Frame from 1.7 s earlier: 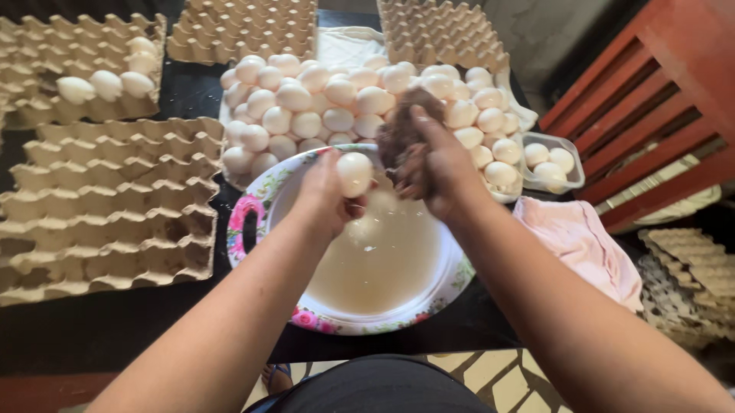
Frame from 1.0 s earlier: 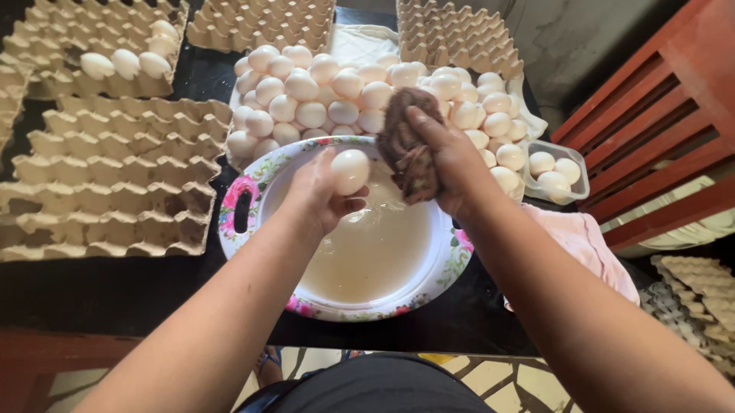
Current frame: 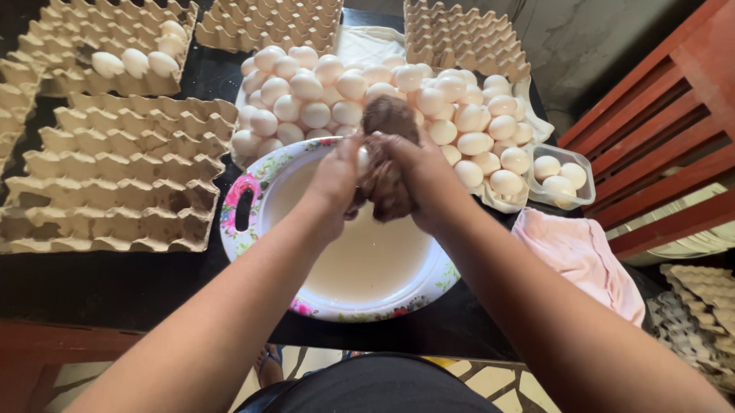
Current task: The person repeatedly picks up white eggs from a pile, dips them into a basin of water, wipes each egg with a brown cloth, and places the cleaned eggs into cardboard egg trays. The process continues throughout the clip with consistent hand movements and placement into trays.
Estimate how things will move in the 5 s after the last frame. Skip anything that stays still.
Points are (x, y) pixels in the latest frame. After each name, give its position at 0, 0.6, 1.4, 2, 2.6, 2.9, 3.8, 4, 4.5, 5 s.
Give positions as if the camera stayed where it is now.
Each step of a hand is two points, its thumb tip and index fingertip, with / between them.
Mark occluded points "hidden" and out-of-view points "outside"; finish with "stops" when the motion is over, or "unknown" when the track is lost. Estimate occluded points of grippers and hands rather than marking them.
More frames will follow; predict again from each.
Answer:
brown cloth: (389, 155) (389, 160) (372, 173) (352, 175) (399, 154) (413, 177) (347, 180) (346, 172) (374, 146) (401, 161)
white egg: (363, 162) (359, 161) (355, 117) (272, 63) (280, 69) stops
left hand: (348, 133)/(369, 160) (366, 156)/(372, 160) (356, 137)/(349, 96) (262, 73)/(275, 52) (321, 176)/(335, 160) (340, 214)/(358, 179) (333, 153)/(358, 167) (329, 152)/(354, 171) (337, 152)/(366, 161) (360, 163)/(372, 182)
right hand: (378, 149)/(376, 127) (397, 143)/(392, 124) (383, 126)/(354, 138) (373, 143)/(347, 150) (415, 132)/(385, 127) (424, 163)/(398, 159) (333, 158)/(337, 136) (335, 153)/(338, 136) (368, 120)/(368, 115) (388, 147)/(385, 146)

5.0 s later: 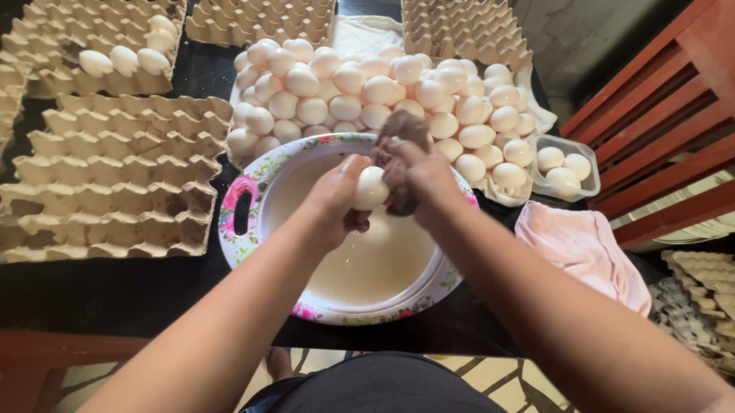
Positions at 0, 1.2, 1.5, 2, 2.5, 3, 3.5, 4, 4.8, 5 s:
brown cloth: (402, 155) (372, 162) (408, 155) (372, 156) (380, 150) (403, 175) (367, 179) (373, 177) (372, 184) (370, 183)
white egg: (370, 187) (361, 173) (359, 169) (360, 173) (362, 176) (363, 139) (343, 50) (344, 57) (349, 45) (351, 52)
left hand: (361, 157)/(373, 176) (345, 144)/(372, 163) (343, 144)/(370, 164) (361, 143)/(384, 164) (356, 145)/(370, 171) (354, 113)/(359, 124) (348, 65)/(342, 37) (350, 69)/(343, 44) (356, 61)/(349, 31) (358, 67)/(352, 37)
right hand: (389, 141)/(385, 139) (364, 152)/(376, 126) (393, 132)/(390, 130) (369, 141)/(389, 112) (368, 140)/(376, 125) (395, 148)/(399, 146) (362, 155)/(364, 159) (370, 153)/(369, 156) (366, 160)/(366, 161) (364, 159)/(364, 160)

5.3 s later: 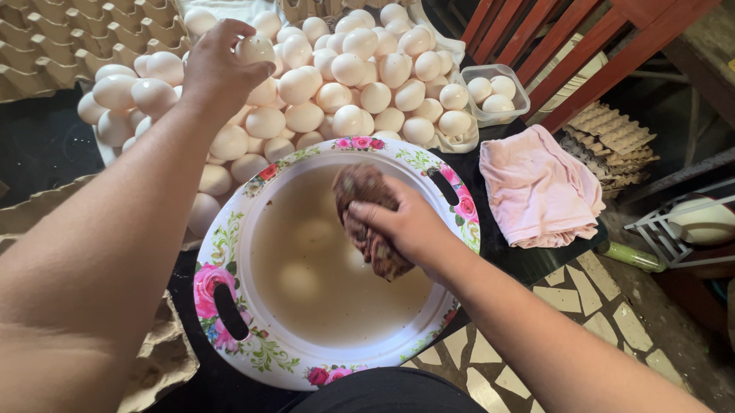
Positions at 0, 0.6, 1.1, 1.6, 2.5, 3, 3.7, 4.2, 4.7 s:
brown cloth: (370, 218) (375, 233) (395, 213) (409, 217) (425, 225) (424, 209) (442, 205) (369, 187) (393, 163)
white egg: (255, 53) (219, 37) (263, 67) (264, 48) (266, 59) hidden hidden hidden hidden
left hand: (269, 67)/(245, 31) (237, 46)/(209, 26) (282, 80)/(253, 55) (276, 65)/(255, 36) (271, 66)/(258, 42) (297, 192)/(294, 174) (370, 208)/(362, 203) (322, 167)/(348, 172) (331, 180)/(362, 192)
right hand: (355, 213)/(350, 196) (364, 237)/(349, 214) (386, 213)/(370, 188) (405, 218)/(383, 196) (419, 222)/(396, 201) (418, 204)/(394, 185) (442, 190)/(419, 172) (369, 169)/(356, 145) (373, 145)/(357, 147)

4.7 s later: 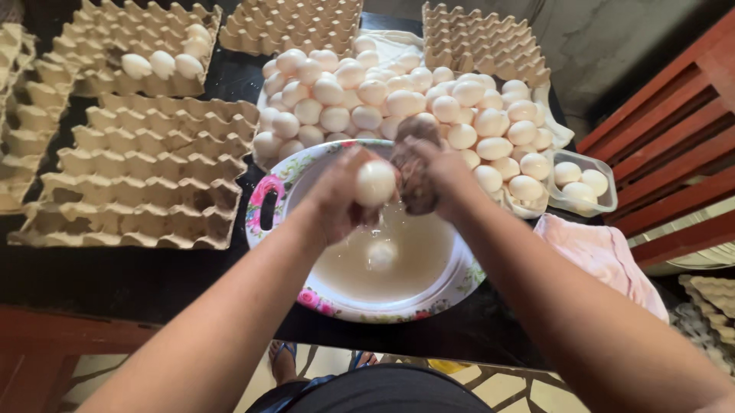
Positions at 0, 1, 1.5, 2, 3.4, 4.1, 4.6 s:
brown cloth: (416, 163) (392, 175) (410, 164) (375, 177) (404, 159) (464, 206) (559, 223)
white egg: (374, 182) (369, 188) (370, 179) hidden (363, 178) (422, 176) (503, 160)
left hand: (360, 152)/(380, 171) (363, 160)/(380, 183) (353, 159)/(374, 172) (351, 161)/(373, 172) (354, 152)/(372, 175) (422, 155)/(427, 184) (494, 179)/(510, 151)
right hand: (402, 140)/(393, 143) (383, 160)/(382, 147) (400, 144)/(395, 138) (367, 165)/(379, 137) (386, 138)/(394, 125) (472, 177)/(458, 182) (574, 194)/(544, 196)

